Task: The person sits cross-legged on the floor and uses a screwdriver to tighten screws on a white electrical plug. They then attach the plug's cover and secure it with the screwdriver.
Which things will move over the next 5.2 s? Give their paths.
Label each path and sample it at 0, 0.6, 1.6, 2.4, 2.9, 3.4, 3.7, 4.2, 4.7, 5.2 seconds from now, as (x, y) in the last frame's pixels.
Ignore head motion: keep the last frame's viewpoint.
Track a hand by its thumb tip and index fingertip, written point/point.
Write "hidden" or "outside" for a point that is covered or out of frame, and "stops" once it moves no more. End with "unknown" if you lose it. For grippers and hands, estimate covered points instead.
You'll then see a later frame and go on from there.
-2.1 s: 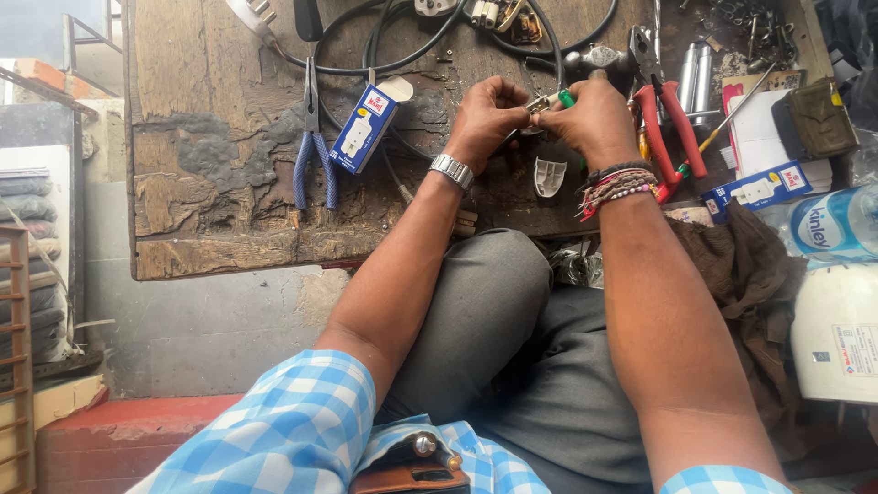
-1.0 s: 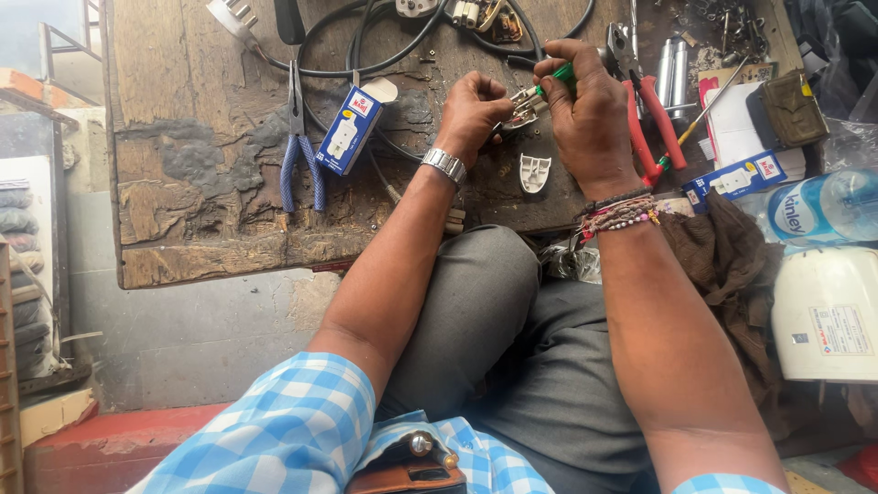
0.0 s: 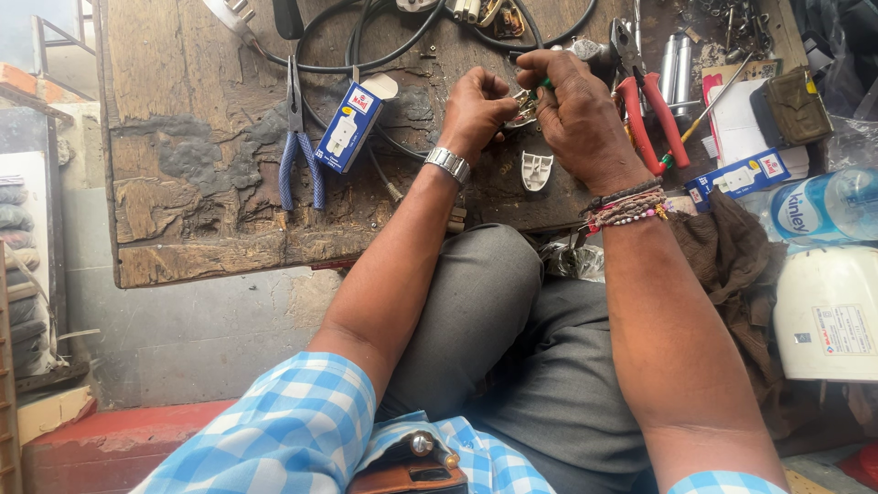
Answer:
green-handled screwdriver: (543, 86) (544, 84) (567, 75) (575, 73) (563, 80) (537, 122) (535, 121) (531, 121) (526, 131) (533, 136)
white electrical plug body: (523, 107) (523, 106) (530, 102) (525, 96) stops
right hand: (538, 88)/(525, 62) (538, 86)/(524, 61) (561, 73)/(558, 41) (550, 60)/(571, 39) (527, 75)/(552, 68) (532, 128)/(541, 118) (530, 127)/(536, 126) (521, 128)/(527, 120) (511, 144)/(511, 133) (523, 152)/(537, 131)

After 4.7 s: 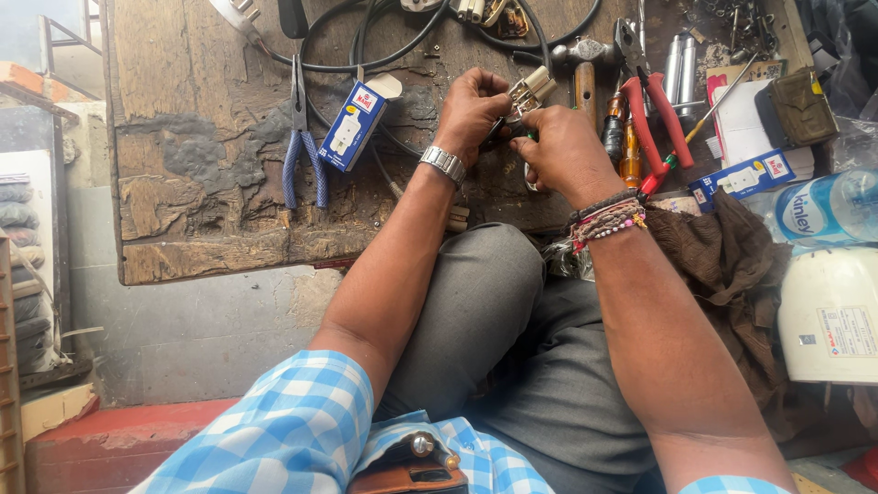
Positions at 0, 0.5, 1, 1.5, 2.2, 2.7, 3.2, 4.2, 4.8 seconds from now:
green-handled screwdriver: (530, 132) (536, 136) (572, 96) (579, 91) (544, 118) (532, 115) (542, 122) stops
right hand: (514, 144)/(514, 134) (526, 153)/(540, 131) (570, 112)/(577, 88) (571, 93)/(579, 80) (533, 128)/(541, 110) (527, 122)/(534, 113) (532, 130)/(539, 114) (527, 123)/(535, 119) (530, 132)/(537, 115)

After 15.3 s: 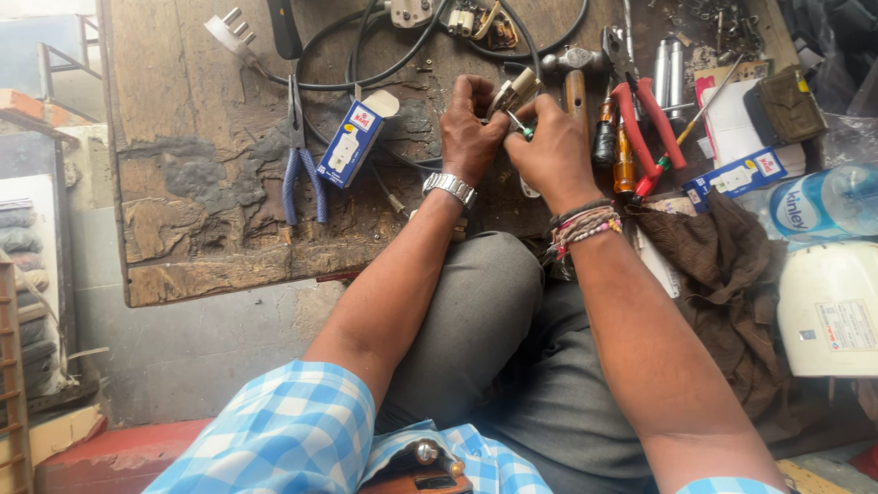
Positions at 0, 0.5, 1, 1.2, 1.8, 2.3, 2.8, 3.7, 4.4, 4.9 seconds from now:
green-handled screwdriver: (525, 130) (518, 123) (526, 131) (517, 123) (517, 125) (519, 123) (602, 102) (602, 80) stops
white electrical plug body: (514, 91) (516, 93) (518, 92) (517, 94) (520, 94) (518, 91) (525, 96) (547, 101) stops
left hand: (500, 112)/(490, 90) (502, 113)/(491, 90) (503, 113)/(493, 91) (502, 113)/(492, 92) (505, 113)/(494, 92) (503, 112)/(490, 91) (509, 112)/(498, 87) (523, 134)/(519, 104) (519, 134)/(523, 103) (518, 129)/(525, 99)
right hand: (515, 130)/(525, 115) (517, 130)/(523, 123) (519, 132)/(525, 119) (518, 126)/(521, 122) (518, 131)/(524, 126) (522, 128)/(517, 124) (567, 86)/(583, 69) (569, 66)/(567, 86) (561, 69)/(566, 84) (562, 73)/(564, 88)

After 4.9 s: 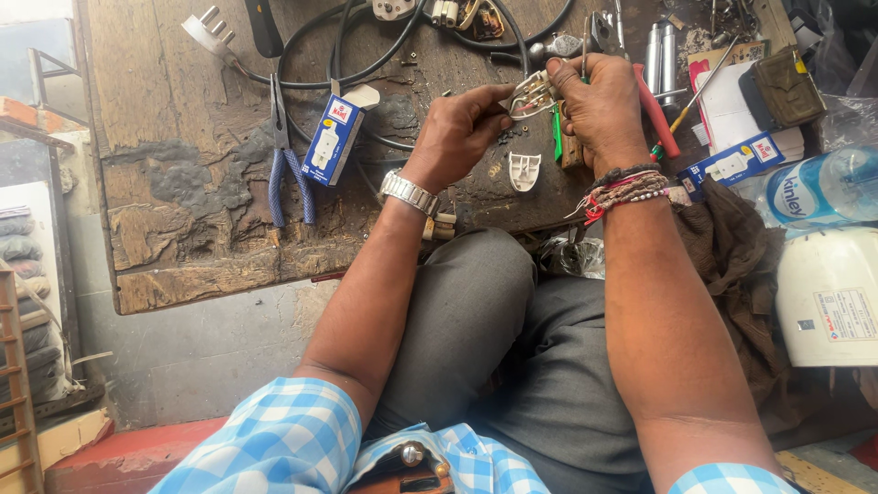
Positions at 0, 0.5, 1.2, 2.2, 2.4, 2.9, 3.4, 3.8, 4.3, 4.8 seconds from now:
green-handled screwdriver: (584, 73) (570, 79) (568, 81) (573, 77) (571, 78) (578, 77) (576, 77) (584, 75) (583, 80) (579, 70)
left hand: (506, 121)/(512, 90) (501, 122)/(507, 92) (507, 117)/(504, 106) (504, 108)/(507, 107) (504, 108)/(504, 107) (512, 122)/(520, 105) (514, 110)/(518, 100) (505, 134)/(515, 112) (502, 111)/(505, 76) (488, 97)/(505, 87)
right hand: (548, 62)/(551, 78) (536, 67)/(537, 86) (532, 70)/(533, 82) (536, 67)/(536, 74) (533, 68)/(536, 77) (539, 69)/(542, 75) (542, 66)/(545, 77) (551, 66)/(551, 79) (545, 65)/(554, 69) (547, 66)/(548, 81)

